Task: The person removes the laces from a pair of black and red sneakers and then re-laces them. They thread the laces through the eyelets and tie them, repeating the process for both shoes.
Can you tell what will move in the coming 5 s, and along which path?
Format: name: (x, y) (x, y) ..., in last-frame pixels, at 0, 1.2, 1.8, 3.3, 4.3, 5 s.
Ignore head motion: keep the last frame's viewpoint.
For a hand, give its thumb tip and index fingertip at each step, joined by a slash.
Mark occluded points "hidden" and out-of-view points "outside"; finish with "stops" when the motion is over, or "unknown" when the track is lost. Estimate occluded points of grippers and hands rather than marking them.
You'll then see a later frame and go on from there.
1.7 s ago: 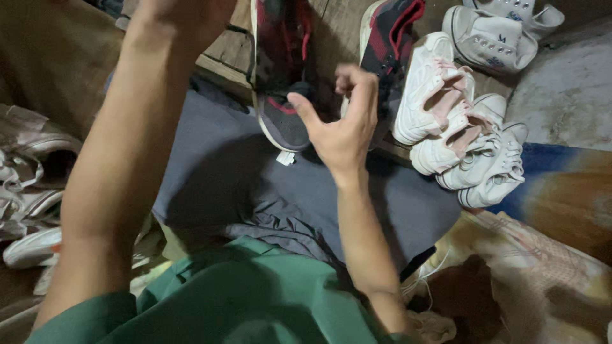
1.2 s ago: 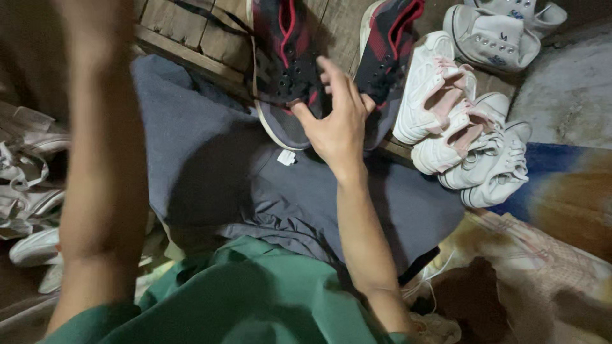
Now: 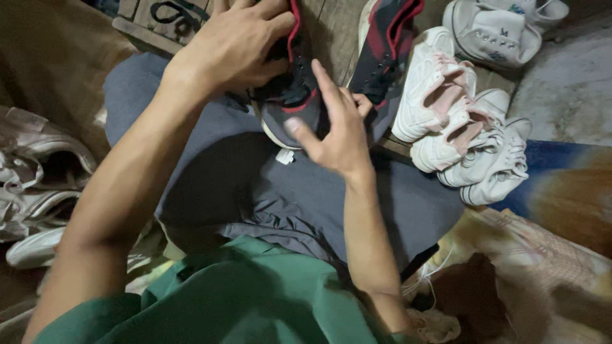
black and red sneaker: (287, 72) (284, 50) (293, 53) (310, 68) (333, 34) (332, 26)
black shoelace: (177, 15) (284, 64) (287, 69) (299, 101) (352, 105) (360, 99)
left hand: (285, 66)/(289, 26) (259, 103)/(271, 72) (233, 110)/(267, 85) (261, 102)/(281, 96) (317, 77)/(323, 36) (294, 57)/(302, 53)
right hand: (291, 128)/(319, 63) (289, 109)/(303, 83) (268, 116)/(270, 109) (309, 129)/(318, 128) (378, 120)/(381, 121) (368, 125)/(372, 121)

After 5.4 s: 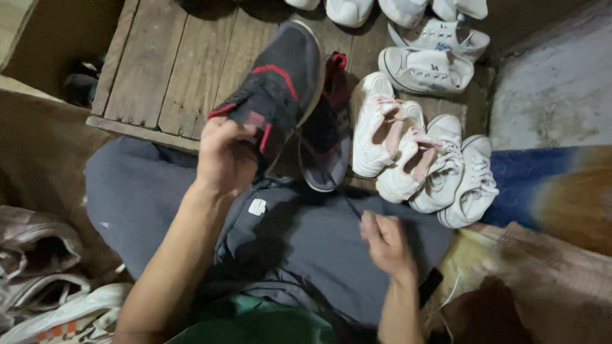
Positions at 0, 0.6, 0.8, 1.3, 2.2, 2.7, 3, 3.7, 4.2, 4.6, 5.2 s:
black and red sneaker: (273, 91) (299, 108) (299, 111) (298, 113) (296, 116) (292, 107) (294, 106) (303, 113) (295, 101) (299, 114) (309, 126)
black shoelace: (335, 186) (315, 168) (350, 155) (331, 160) (318, 153) (308, 151) (301, 145) (305, 126) (286, 195) (286, 198) (310, 138)
left hand: (247, 128)/(255, 119) (290, 144)/(284, 116) (294, 143)/(284, 115) (291, 147)/(279, 120) (294, 144)/(287, 127) (287, 134)/(282, 121) (289, 134)/(285, 128) (286, 136)/(291, 139) (239, 120)/(267, 109) (255, 138)/(281, 117) (286, 172)/(287, 137)
right hand: (365, 215)/(370, 234) (367, 158)/(344, 168) (333, 160)/(331, 144) (314, 153)/(318, 145) (307, 156)/(310, 144) (315, 161)/(331, 148) (293, 150)/(294, 130) (305, 136)/(313, 136) (282, 241)/(284, 242) (284, 261)/(288, 260) (233, 264)/(228, 260)

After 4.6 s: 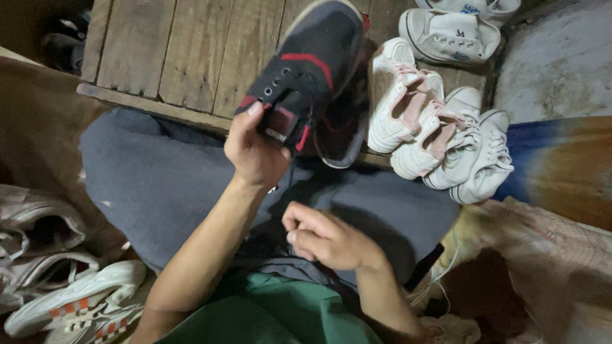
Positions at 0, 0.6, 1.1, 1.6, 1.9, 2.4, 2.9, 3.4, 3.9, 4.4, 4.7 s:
black and red sneaker: (304, 76) (314, 90) (307, 81) (299, 75) (307, 80) (322, 101) (315, 107) (326, 106) (288, 66) (271, 63) (288, 61)
black shoelace: (291, 172) (322, 110) (298, 103) (288, 163) (276, 173) (244, 160) (226, 137) (297, 171) (281, 85) (304, 114) (322, 118)
left hand: (255, 107)/(283, 81) (290, 144)/(290, 103) (271, 104)/(286, 92) (249, 87)/(285, 81) (263, 96)/(292, 90) (263, 123)/(288, 114) (277, 154)/(285, 145) (286, 136)/(305, 125) (260, 111)/(274, 69) (250, 95)/(256, 69) (266, 106)/(271, 62)
right hand: (291, 237)/(295, 237) (239, 261)/(234, 256) (254, 187)/(265, 169) (278, 172)/(287, 164) (273, 214)/(276, 200) (241, 198)/(238, 163) (209, 170)/(212, 130) (305, 226)/(298, 216) (374, 175)/(375, 184) (423, 151)/(388, 177) (380, 135)/(356, 140)

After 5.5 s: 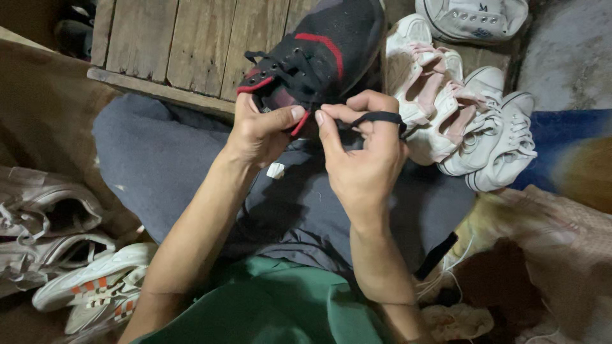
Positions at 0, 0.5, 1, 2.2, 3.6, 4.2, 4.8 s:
black and red sneaker: (316, 62) (319, 65) (319, 61) (317, 68) (332, 87) (318, 116) (311, 125)
black shoelace: (363, 118) (364, 117) (365, 124) (311, 78) (296, 156) (332, 81) (318, 133)
left hand: (302, 110)/(301, 63) (307, 111)/(303, 67) (307, 109)/(303, 75) (312, 110)/(303, 98) (244, 89)/(299, 86) (225, 83)/(314, 89) (287, 145)/(312, 126)
right hand: (323, 112)/(352, 104) (323, 117)/(347, 110) (324, 115)/(347, 104) (319, 112)/(331, 109) (297, 185)/(295, 172) (308, 96)/(310, 84) (295, 54)/(289, 49)

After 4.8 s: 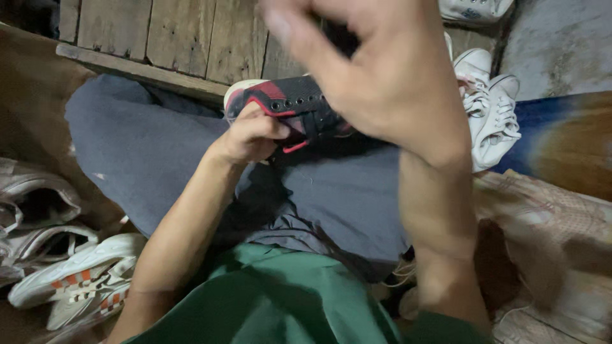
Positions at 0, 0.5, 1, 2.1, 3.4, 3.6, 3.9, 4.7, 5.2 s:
black and red sneaker: (306, 108) (300, 108) (300, 109) (314, 78) (319, 55) (323, 52) (325, 41) (335, 59) (328, 57)
black shoelace: (323, 110) (316, 110) (312, 108) (325, 50) (306, 143) (298, 93) (297, 106) (306, 100) (284, 125)
left hand: (282, 128)/(306, 109) (301, 118)/(316, 103) (302, 122)/(311, 115) (289, 83)/(303, 86) (265, 82)/(303, 54) (260, 85)/(296, 54) (259, 84)/(301, 52) (251, 103)/(299, 79) (239, 96)/(302, 69)
right hand: (303, 25)/(295, 20) (315, 100)/(315, 87) (309, 103)/(313, 93) (301, 96)/(309, 80) (317, 191)/(322, 187) (320, 182)/(326, 177) (315, 161)/(321, 142) (296, 126)/(329, 105) (281, 164)/(295, 161)

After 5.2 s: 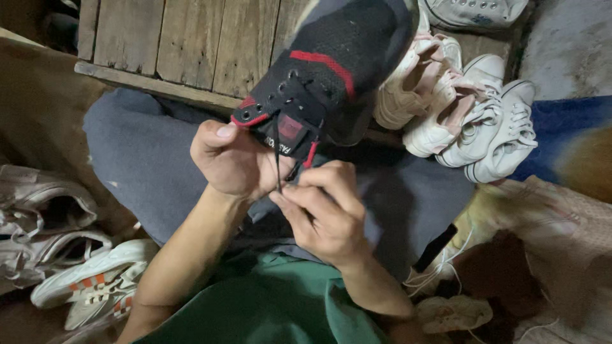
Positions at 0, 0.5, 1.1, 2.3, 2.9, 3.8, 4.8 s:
black and red sneaker: (320, 81) (311, 71) (278, 47) (293, 59) (292, 60) (298, 67) (299, 73)
black shoelace: (277, 153) (301, 150) (319, 113) (309, 108) (318, 114) (315, 132) (314, 114)
left hand: (228, 127)/(294, 95) (240, 136)/(291, 83) (260, 112)/(266, 67) (273, 127)/(282, 89) (276, 123)/(283, 79) (287, 117)/(288, 85) (288, 122)/(292, 78)
right hand: (275, 193)/(288, 190) (311, 174)/(317, 173) (352, 143)/(354, 137) (307, 133)/(313, 116) (302, 127)/(308, 123) (290, 137)/(305, 124) (302, 157)/(307, 150)

